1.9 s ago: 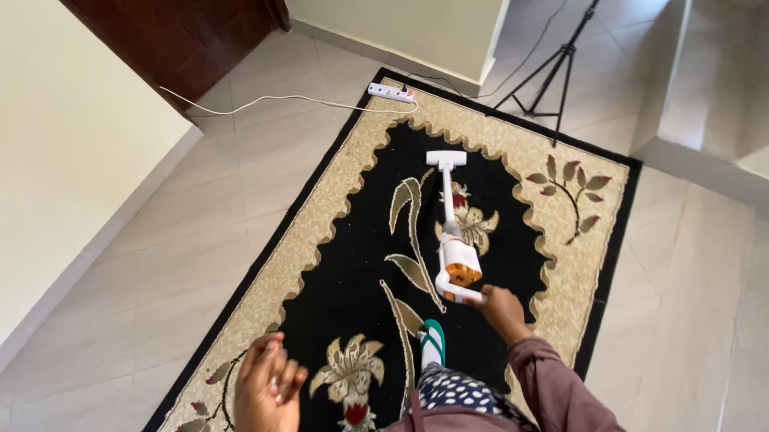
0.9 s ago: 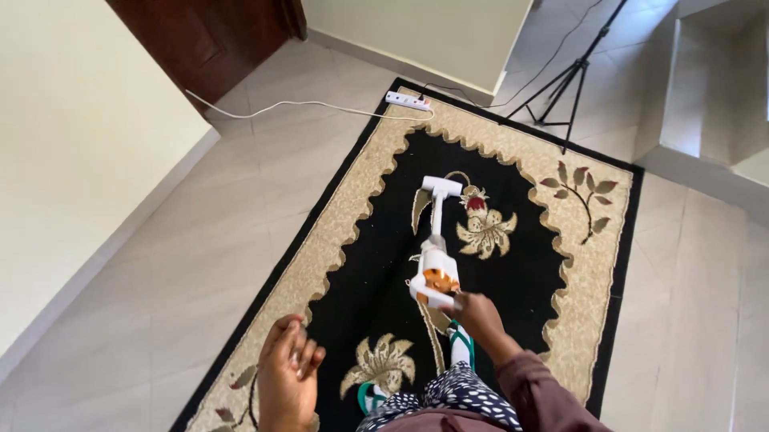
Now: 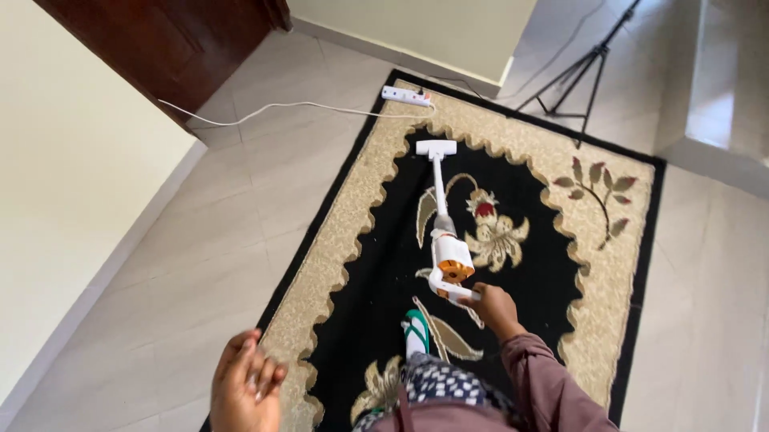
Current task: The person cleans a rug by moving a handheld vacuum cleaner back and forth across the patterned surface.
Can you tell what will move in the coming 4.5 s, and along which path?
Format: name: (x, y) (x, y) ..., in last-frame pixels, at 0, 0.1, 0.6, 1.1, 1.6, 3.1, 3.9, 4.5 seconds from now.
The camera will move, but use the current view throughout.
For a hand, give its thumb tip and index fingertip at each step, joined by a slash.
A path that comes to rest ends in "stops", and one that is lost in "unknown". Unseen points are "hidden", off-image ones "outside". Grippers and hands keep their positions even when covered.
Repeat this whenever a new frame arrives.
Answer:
white and orange stick vacuum cleaner: (446, 232) (444, 215) (424, 185) (398, 259) (390, 299) (331, 268) (347, 227) (367, 189)
left hand: (246, 339)/(254, 333) (246, 333)/(256, 330) (265, 316)/(274, 311) (195, 406)/(206, 399) (179, 396)/(190, 390) (79, 322)/(88, 319) (114, 264)/(122, 264) (129, 268)/(135, 266)
right hand: (459, 301)/(472, 298) (457, 280)/(470, 274) (427, 245)/(441, 240) (392, 326)/(410, 324) (401, 385)/(422, 377) (324, 336)/(350, 331) (338, 301)/(358, 299) (356, 246)/(376, 246)

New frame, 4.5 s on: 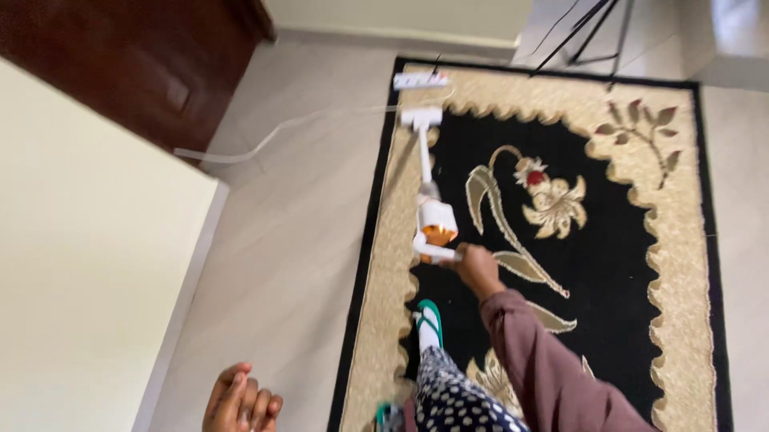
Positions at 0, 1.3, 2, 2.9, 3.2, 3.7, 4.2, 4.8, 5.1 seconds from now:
white and orange stick vacuum cleaner: (430, 198) outside outside outside outside outside outside outside outside
left hand: (239, 372)/(245, 367) outside outside outside outside outside outside outside outside
right hand: (440, 261)/(457, 255) outside outside outside outside outside outside outside outside

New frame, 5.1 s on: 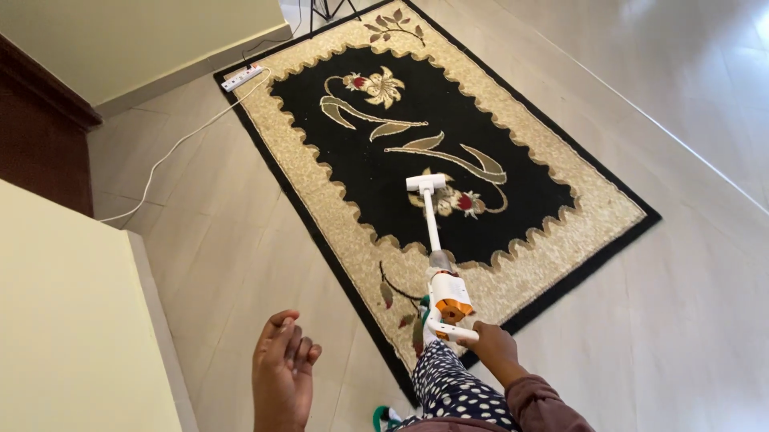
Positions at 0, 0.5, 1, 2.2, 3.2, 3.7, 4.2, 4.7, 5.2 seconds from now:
white and orange stick vacuum cleaner: (441, 266) (442, 209) (443, 169) (418, 206) (402, 149) (380, 186) (399, 154) (412, 102) (412, 110)
left hand: (289, 321)/(295, 315) (297, 291)/(304, 285) (316, 254)/(323, 250) (273, 209)/(279, 204) (258, 165)/(264, 162) (262, 140)/(269, 138) (263, 123)/(270, 121) (301, 79)/(307, 79) (272, 100)/(279, 99)
right hand: (457, 340)/(473, 338) (461, 264)/(469, 259) (455, 215)/(468, 216) (423, 274)/(437, 271) (405, 194)/(417, 193) (371, 242)/(390, 244) (400, 207)/(413, 211) (416, 138)/(427, 141) (424, 146)/(438, 151)

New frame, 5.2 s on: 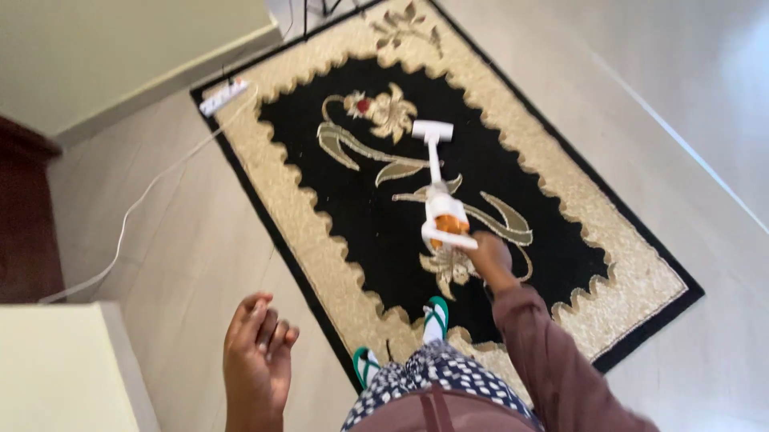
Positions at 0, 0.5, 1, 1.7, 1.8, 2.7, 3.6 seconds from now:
white and orange stick vacuum cleaner: (439, 196) (421, 263) (440, 216) (451, 152) (453, 158) (432, 208) (452, 102)
left hand: (260, 302)/(269, 297) (227, 294)/(236, 289) (258, 251)/(267, 247) (300, 257)/(309, 250) (311, 245)/(320, 239) (300, 160)/(314, 164) (364, 114)/(375, 114)
right hand: (453, 247)/(470, 249) (429, 339)/(445, 338) (458, 288)/(471, 285) (464, 200)/(477, 200) (464, 208)/(476, 207) (453, 279)/(465, 276) (474, 144)/(483, 142)

